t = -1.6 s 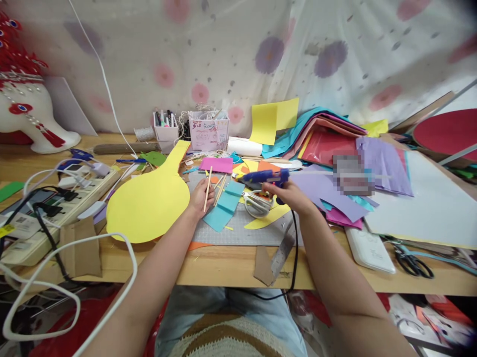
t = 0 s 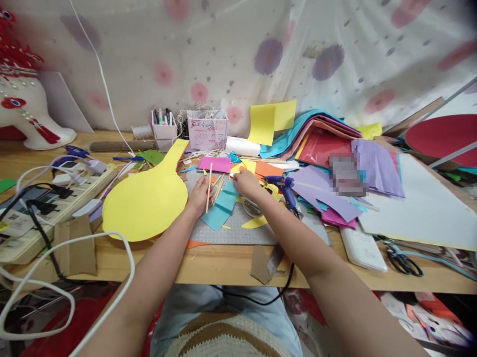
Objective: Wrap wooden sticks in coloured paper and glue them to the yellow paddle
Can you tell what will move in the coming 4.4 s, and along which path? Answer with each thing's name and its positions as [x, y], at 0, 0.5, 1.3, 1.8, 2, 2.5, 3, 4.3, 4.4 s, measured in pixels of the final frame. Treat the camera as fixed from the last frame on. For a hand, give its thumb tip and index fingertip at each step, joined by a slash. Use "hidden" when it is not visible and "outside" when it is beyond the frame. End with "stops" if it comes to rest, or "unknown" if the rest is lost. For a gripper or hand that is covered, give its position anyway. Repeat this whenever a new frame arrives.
light blue paper strip: [221, 206] [221, 206] [227, 199] [227, 200] [227, 199] [228, 201] [234, 194] [236, 191] [236, 190]
wooden stick: [209, 187] [199, 179] [219, 196] [219, 199] [219, 199] [220, 200] [224, 191] hidden hidden
left hand: [211, 175]/[208, 185] [203, 168]/[202, 179] [226, 183]/[227, 188] [228, 184]/[229, 187] [228, 185]/[229, 189] [229, 186]/[230, 191] [236, 197]/[228, 186] [230, 190]/[228, 191] [230, 190]/[226, 192]
right hand: [235, 180]/[234, 181] [231, 192]/[231, 191] [232, 172]/[236, 174] [234, 173]/[237, 175] [235, 172]/[237, 175] [232, 172]/[233, 174] [249, 158]/[250, 163] [258, 154]/[258, 159] [258, 154]/[257, 159]

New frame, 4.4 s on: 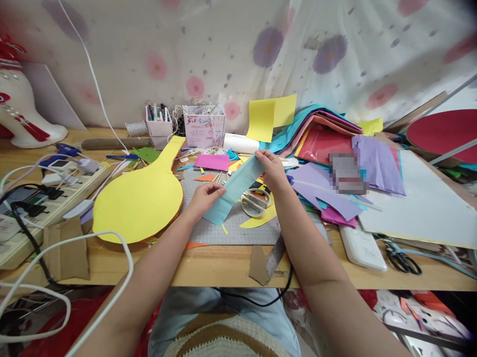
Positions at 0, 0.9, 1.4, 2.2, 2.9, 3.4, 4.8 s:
light blue paper strip: [234, 189] [200, 207] [220, 193] [214, 198] [216, 183] [234, 177] [198, 170]
left hand: [227, 189]/[224, 191] [236, 182]/[235, 167] [229, 176]/[228, 169] [230, 183]/[224, 177] [210, 187]/[205, 174] [230, 175]/[232, 171] [215, 173]/[216, 175]
right hand: [256, 151]/[255, 157] [237, 160]/[237, 164] [237, 161]/[235, 163] [233, 165]/[233, 168] [245, 162]/[249, 160] [240, 162]/[245, 160] [223, 176]/[228, 165]

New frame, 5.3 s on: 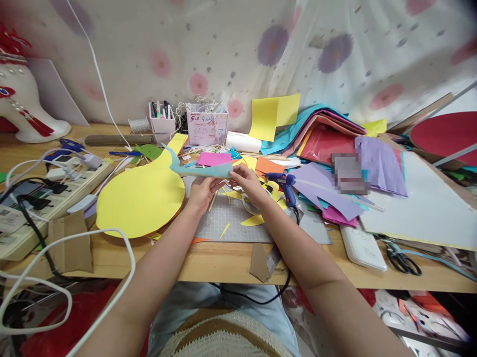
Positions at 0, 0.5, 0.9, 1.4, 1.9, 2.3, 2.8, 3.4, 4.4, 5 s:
blue hot glue gun: [283, 181] [283, 181] [283, 181] [283, 181] [283, 181] [283, 181] [283, 181] [283, 181] [285, 183] [278, 162]
light blue paper strip: [201, 170] [201, 164] [204, 165] [204, 168] [206, 170] [209, 167] [210, 166] [219, 150] [199, 158] [229, 169]
wooden stick: [207, 178] [204, 173] [207, 173] [204, 175] [209, 178] [212, 174] [212, 175] [219, 160] [202, 173] [215, 190]
left hand: [218, 176]/[219, 173] [212, 171]/[212, 172] [215, 175]/[211, 171] [211, 174]/[210, 175] [194, 167]/[196, 169] [207, 169]/[203, 171] [190, 166]/[191, 169] [186, 161]/[187, 164] [213, 177]/[213, 179] [225, 181]/[225, 179]
right hand: [229, 173]/[231, 174] [228, 176]/[234, 178] [230, 175]/[236, 177] [223, 182]/[225, 179] [228, 182]/[231, 180] [233, 178]/[235, 176] [233, 182]/[236, 179] [240, 171]/[242, 169] [291, 195]/[301, 194] [275, 171]/[271, 177]

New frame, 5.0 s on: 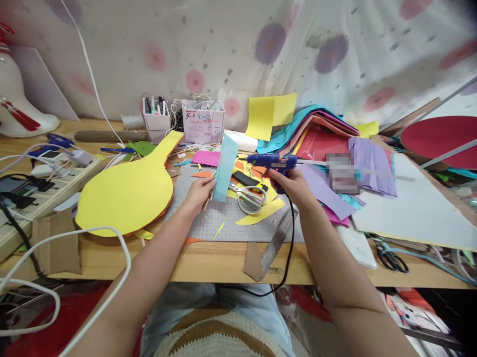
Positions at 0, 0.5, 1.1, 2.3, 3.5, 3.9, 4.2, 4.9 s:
blue hot glue gun: [274, 162] [245, 184] [251, 181] [243, 183] [257, 171] [261, 168] [263, 168] [276, 170]
light blue paper strip: [225, 168] [230, 171] [223, 174] [227, 172] [230, 185] [231, 185] [230, 186] [210, 163]
wooden stick: [211, 189] [215, 187] [213, 184] [214, 185] [222, 184] [223, 185] [223, 186] [204, 177]
left hand: [220, 180]/[221, 178] [220, 184]/[221, 181] [218, 183]/[217, 181] [219, 184]/[218, 181] [223, 189]/[223, 184] [224, 190]/[225, 186] [225, 190]/[225, 186] [207, 174]/[205, 171]
right hand: [271, 170]/[267, 176] [244, 191]/[245, 193] [250, 188]/[251, 193] [240, 191]/[240, 189] [253, 177]/[256, 182] [256, 175]/[260, 180] [258, 173]/[262, 178] [270, 174]/[272, 177]

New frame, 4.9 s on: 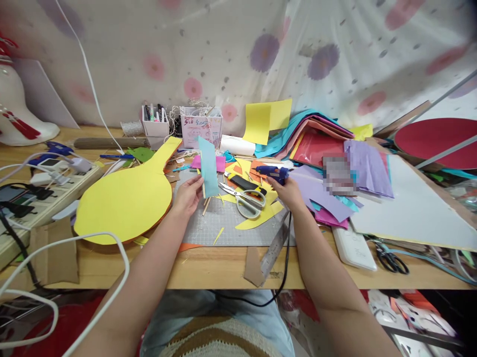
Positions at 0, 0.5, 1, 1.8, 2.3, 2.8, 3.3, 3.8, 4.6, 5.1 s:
blue hot glue gun: [274, 174] [268, 178] stops
light blue paper strip: [209, 168] [210, 168] [200, 161] [196, 178] [193, 180] [194, 180] [192, 179] [195, 178] [195, 177] [217, 166]
left hand: [205, 179]/[203, 176] [209, 179]/[206, 176] [212, 181]/[209, 179] [219, 185]/[217, 182] [213, 186]/[211, 183] [214, 185]/[212, 185] [214, 181]/[212, 182] [213, 181]/[212, 180] [201, 181]/[201, 179] [194, 173]/[183, 169]
right hand: [267, 177]/[270, 180] [265, 185]/[269, 183] [243, 196]/[245, 196] [222, 186]/[226, 184] [223, 188]/[225, 185] [224, 187]/[225, 186] [223, 182]/[225, 185] [226, 180]/[228, 185] [225, 183]/[227, 186] [244, 171]/[245, 173]

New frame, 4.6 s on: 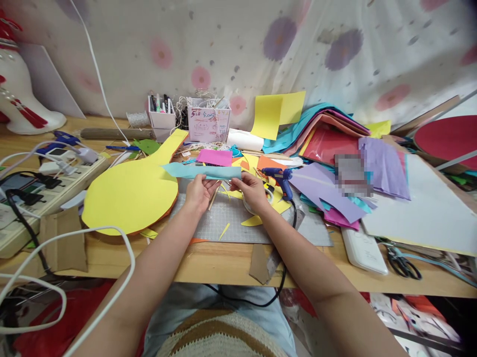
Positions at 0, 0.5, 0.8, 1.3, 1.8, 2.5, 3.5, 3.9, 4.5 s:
light blue paper strip: [202, 172] [224, 160] [223, 164] [223, 163] [214, 167] [211, 170] stops
left hand: [207, 176]/[208, 173] [201, 167]/[190, 163] [207, 168]/[202, 166] [197, 166]/[188, 166] [213, 173]/[214, 173] [209, 176]/[207, 175] [199, 167]/[204, 169] [192, 164]/[195, 166] [206, 166]/[209, 169]
right hand: [233, 178]/[234, 181] [253, 167]/[254, 169] [250, 168]/[251, 170] [250, 168]/[251, 171] [241, 175]/[242, 177] [236, 177]/[237, 181] [237, 175]/[239, 182] [239, 175]/[240, 182] [234, 178]/[237, 185]

